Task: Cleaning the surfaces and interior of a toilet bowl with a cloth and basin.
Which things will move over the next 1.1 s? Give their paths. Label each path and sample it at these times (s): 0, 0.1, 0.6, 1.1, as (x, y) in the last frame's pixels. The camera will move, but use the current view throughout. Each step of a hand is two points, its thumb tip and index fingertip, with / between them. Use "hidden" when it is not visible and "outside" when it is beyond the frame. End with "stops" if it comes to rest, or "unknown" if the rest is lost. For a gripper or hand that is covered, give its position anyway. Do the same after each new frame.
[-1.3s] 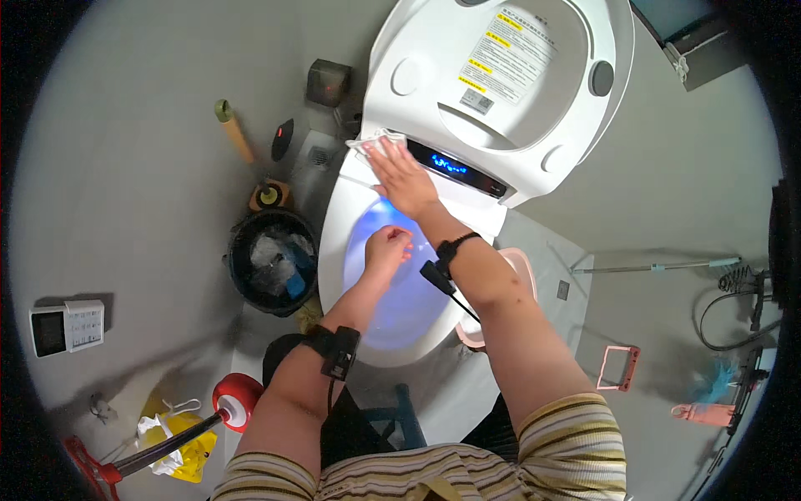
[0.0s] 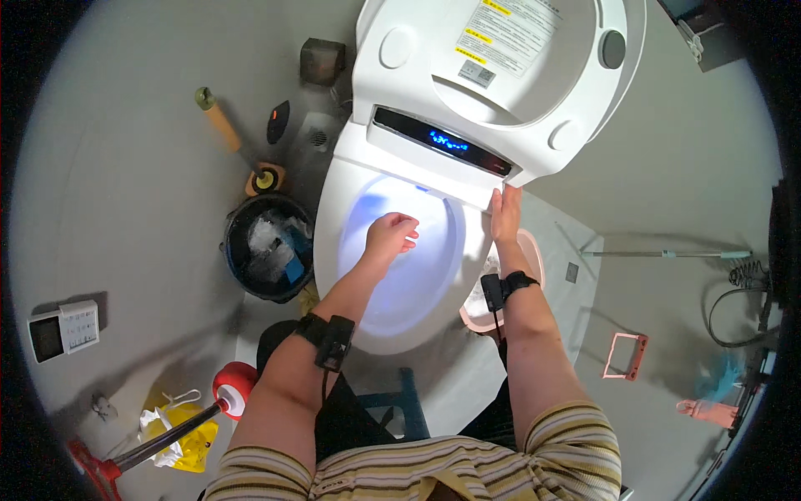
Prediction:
white cleaning cloth: (505, 190) (513, 194) (415, 176) (337, 158)
left hand: (416, 222)/(416, 224) (415, 220)/(416, 223) (384, 205)/(391, 205) (344, 187)/(347, 186)
right hand: (493, 193)/(502, 180) (491, 201)/(498, 184) (418, 185)/(422, 167) (343, 181)/(335, 170)

